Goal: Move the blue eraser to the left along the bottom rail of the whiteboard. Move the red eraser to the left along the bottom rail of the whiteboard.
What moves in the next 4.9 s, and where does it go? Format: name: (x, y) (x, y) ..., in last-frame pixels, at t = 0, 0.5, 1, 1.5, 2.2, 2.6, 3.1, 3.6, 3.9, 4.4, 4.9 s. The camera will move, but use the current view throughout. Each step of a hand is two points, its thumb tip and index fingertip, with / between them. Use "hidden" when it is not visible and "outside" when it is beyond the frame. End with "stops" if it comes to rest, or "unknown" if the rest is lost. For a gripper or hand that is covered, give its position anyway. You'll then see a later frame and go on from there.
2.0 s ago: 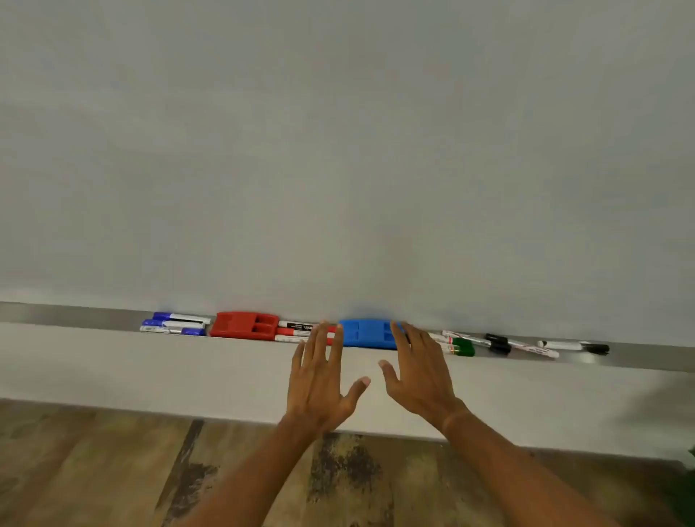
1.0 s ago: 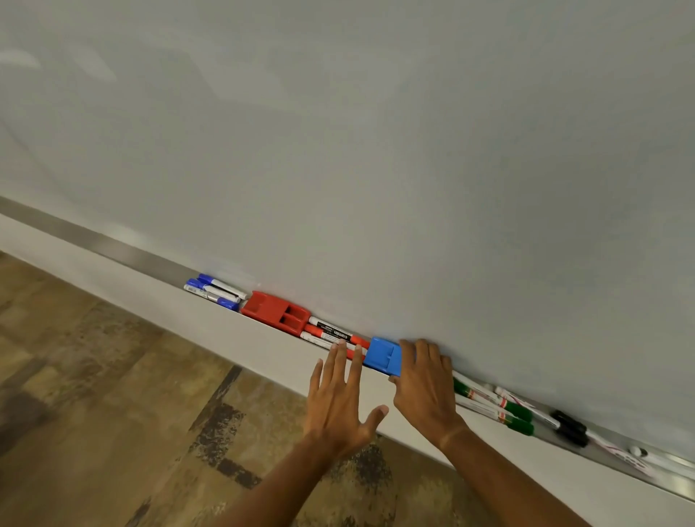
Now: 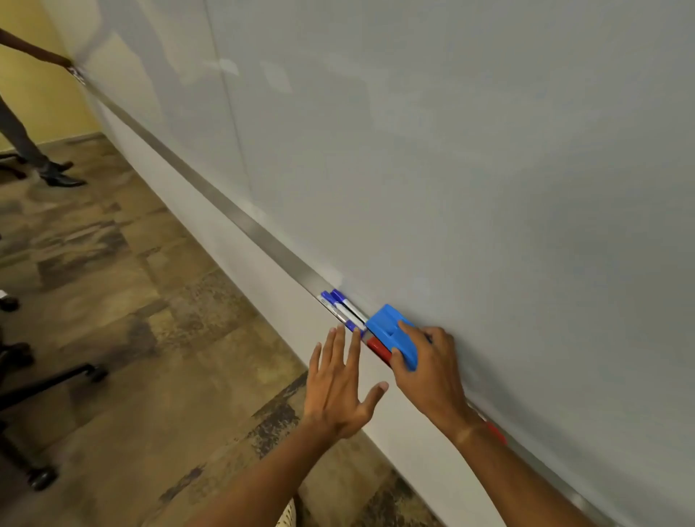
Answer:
blue eraser: (397, 335) (283, 246) (262, 232) (260, 233) (265, 238) stops
red eraser: (379, 349) (379, 349) (379, 349) (379, 349) (379, 349) (400, 356) (394, 351) (395, 352) (368, 309) (289, 257) (284, 253)
left hand: (387, 379)/(357, 327) (273, 267)/(257, 240) (257, 261)/(236, 240) (255, 270)/(236, 246) (338, 331)/(335, 290) (376, 367)/(373, 317) (367, 361)/(363, 315) (353, 354)/(349, 312) (330, 335)/(326, 295) (288, 324)/(280, 290) (286, 327)/(279, 293)
right hand: (395, 355)/(402, 325) (280, 253)/(289, 242) (254, 239)/(262, 237) (257, 239)/(260, 236) (381, 359)/(405, 345) (385, 364)/(409, 349) (378, 364)/(401, 345) (393, 371)/(393, 344) (355, 330)/(366, 303) (279, 262)/(289, 255) (276, 262)/(284, 254)

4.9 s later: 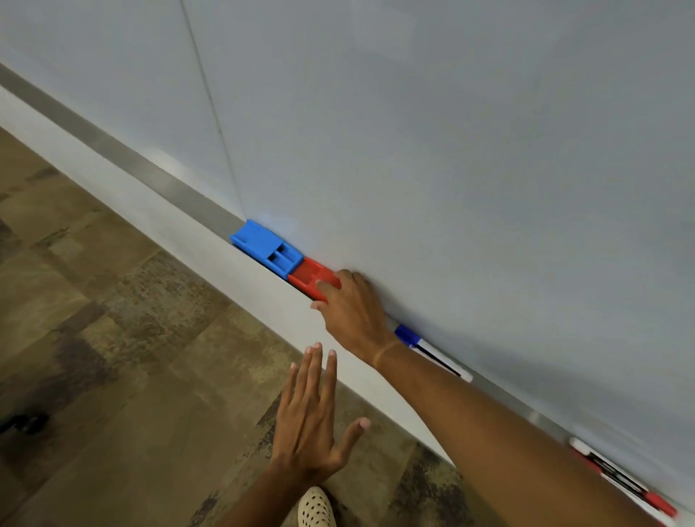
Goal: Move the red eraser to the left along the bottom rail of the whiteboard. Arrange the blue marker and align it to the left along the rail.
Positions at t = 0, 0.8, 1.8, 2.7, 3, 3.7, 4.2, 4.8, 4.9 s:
blue-capped marker: hidden (421, 367) (387, 399) (383, 404) (387, 399) (393, 396) (404, 341) (391, 343) (391, 344)
blue-capped marker: (427, 360) (427, 360) (420, 366) (390, 396) (396, 390) (401, 387) (408, 338) (394, 339) (393, 339)
blue-capped marker: (429, 349) (429, 349) (429, 349) (429, 353) (406, 377) (410, 379) (413, 335) (398, 334) (399, 333)
left hand: (367, 414)/(332, 352) (438, 420)/(402, 349) (402, 389)/(388, 362) (385, 380)/(396, 368) (397, 374)/(408, 364) (399, 363)/(413, 353) (377, 359)/(388, 356) (380, 386)/(384, 378) (379, 388)/(383, 380)
right hand: (316, 303)/(323, 286) (439, 387)/(447, 376) (428, 385)/(428, 367) (445, 368)/(436, 357) (417, 396)/(404, 380) (391, 388)/(383, 385) (405, 350)/(412, 349) (391, 352)/(400, 332) (395, 350)/(404, 330)

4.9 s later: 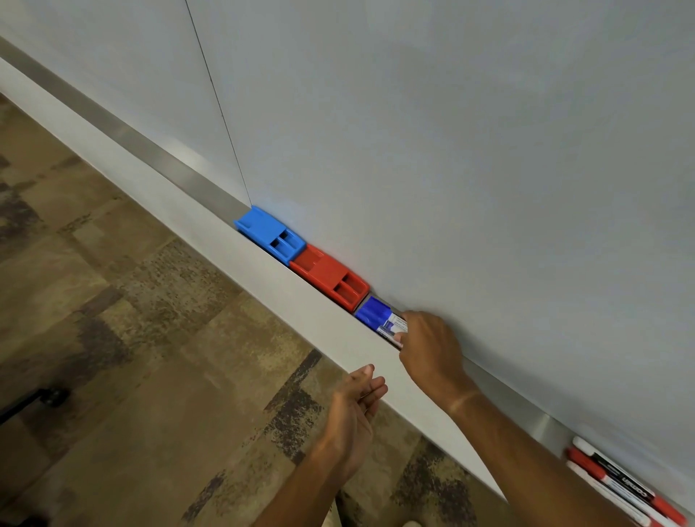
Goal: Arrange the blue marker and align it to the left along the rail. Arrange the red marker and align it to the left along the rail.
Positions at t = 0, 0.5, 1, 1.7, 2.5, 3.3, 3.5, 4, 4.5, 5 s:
red-capped marker: (633, 511) (633, 511) (633, 511) (633, 511) outside outside outside outside outside outside
red-capped marker: (616, 488) (616, 488) (616, 488) (616, 488) (616, 488) (616, 501) (605, 494) (646, 493) (566, 519) (553, 517)
red-capped marker: (628, 479) (628, 479) (628, 479) (628, 479) (628, 479) (628, 479) (628, 479) (628, 479) (617, 500) outside
left hand: (374, 376)/(379, 368) (377, 382)/(381, 377) (374, 382)/(380, 377) (429, 408)/(446, 412) (599, 520)/(602, 514) (574, 503)/(590, 510) (573, 502)/(587, 509) (568, 494)/(591, 502) (582, 500)/(592, 497) (568, 500)/(582, 500)
right hand: (392, 339)/(402, 320) (394, 340)/(407, 315) (391, 348)/(398, 316) (529, 453)/(531, 424) outside (649, 526)/(644, 499) (633, 519)/(626, 490) outside/(665, 511) (632, 518)/(628, 495) outside

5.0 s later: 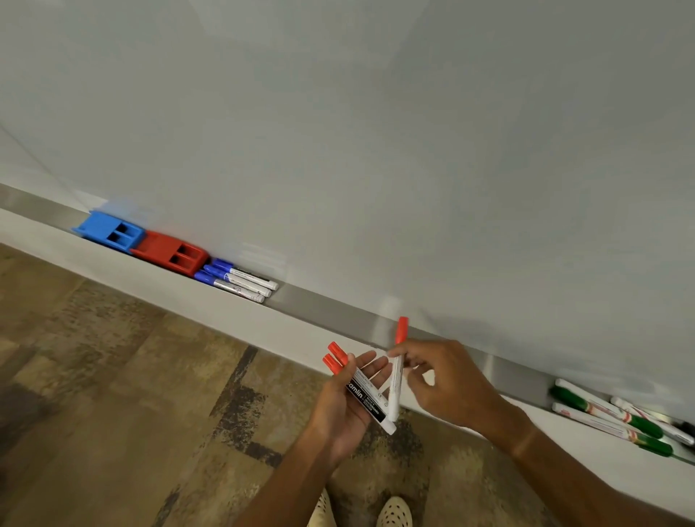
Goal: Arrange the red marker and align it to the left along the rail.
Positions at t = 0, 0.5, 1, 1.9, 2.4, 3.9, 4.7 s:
red-capped marker: (359, 393) (351, 389) (312, 376) (292, 314) stops
red-capped marker: (363, 380) (355, 373) (319, 360) (302, 310) (304, 309) (299, 307) (298, 304)
red-capped marker: (399, 368) (365, 376) (331, 361) (303, 302) (307, 301) hidden (309, 297)
left hand: (357, 359)/(380, 360) (346, 348)/(368, 340) (303, 333)/(329, 325) (298, 357)/(259, 320) (298, 358)/(261, 322) (290, 373)/(248, 332) (301, 377)/(259, 331)
right hand: (404, 368)/(387, 357) (343, 367)/(349, 377) (299, 363)/(298, 363) (295, 307)/(298, 304) (308, 309)/(304, 299) (286, 306)/(272, 279) (307, 340)/(305, 298)

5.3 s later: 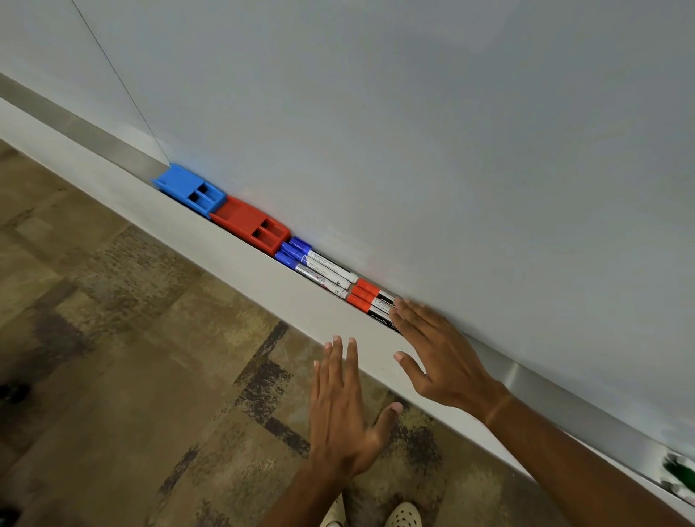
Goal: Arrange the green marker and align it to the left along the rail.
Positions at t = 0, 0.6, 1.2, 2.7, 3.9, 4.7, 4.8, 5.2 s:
green-capped marker: hidden outside outside outside outside outside (586, 496) (499, 374)
green-capped marker: hidden outside outside outside outside (610, 504) (569, 470) (499, 365)
green-capped marker: hidden outside outside outside outside (622, 494) (580, 461) (504, 360)
left hand: (397, 399)/(351, 336) (479, 435)/(446, 350) outside outside outside (601, 469)/(615, 457) (568, 443)/(577, 429) (503, 417)/(444, 361)
right hand: (398, 352)/(394, 309) (500, 413)/(511, 375) outside outside outside (602, 517)/(592, 504) (559, 481)/(554, 472) (488, 374)/(493, 371)

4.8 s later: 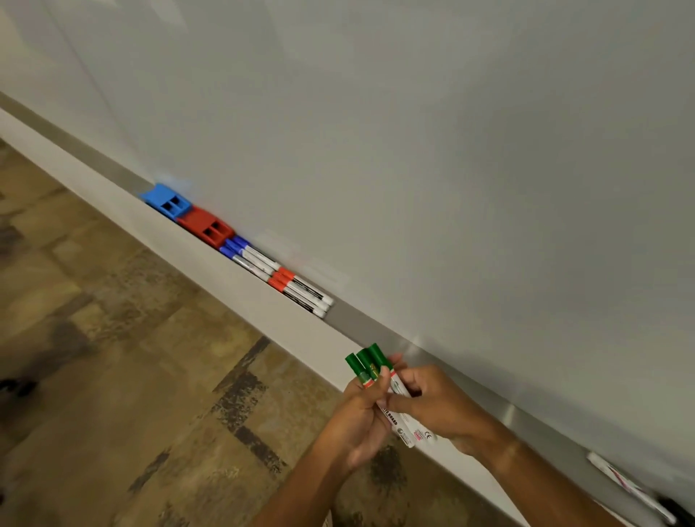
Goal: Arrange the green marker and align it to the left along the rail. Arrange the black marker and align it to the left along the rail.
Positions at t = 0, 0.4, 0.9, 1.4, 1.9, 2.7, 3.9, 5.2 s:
green-capped marker: (380, 401) (362, 332) (353, 335) stops
green-capped marker: (390, 396) (368, 327) (357, 331) (360, 324) stops
green-capped marker: (402, 390) (375, 324) (362, 329) (365, 323) (366, 317) (363, 317) stops
left hand: (391, 374)/(405, 367) (346, 354)/(323, 321) (356, 374)/(325, 324) (361, 382)/(321, 334) (356, 378)/(317, 333) (354, 383)/(319, 336) (370, 411)/(344, 349) outside
right hand: (376, 399)/(373, 393) (357, 332)/(365, 333) (346, 337)/(357, 326) (351, 330)/(359, 320) (355, 327)/(363, 312) (361, 339)/(357, 319) (384, 365)/(383, 335) outside

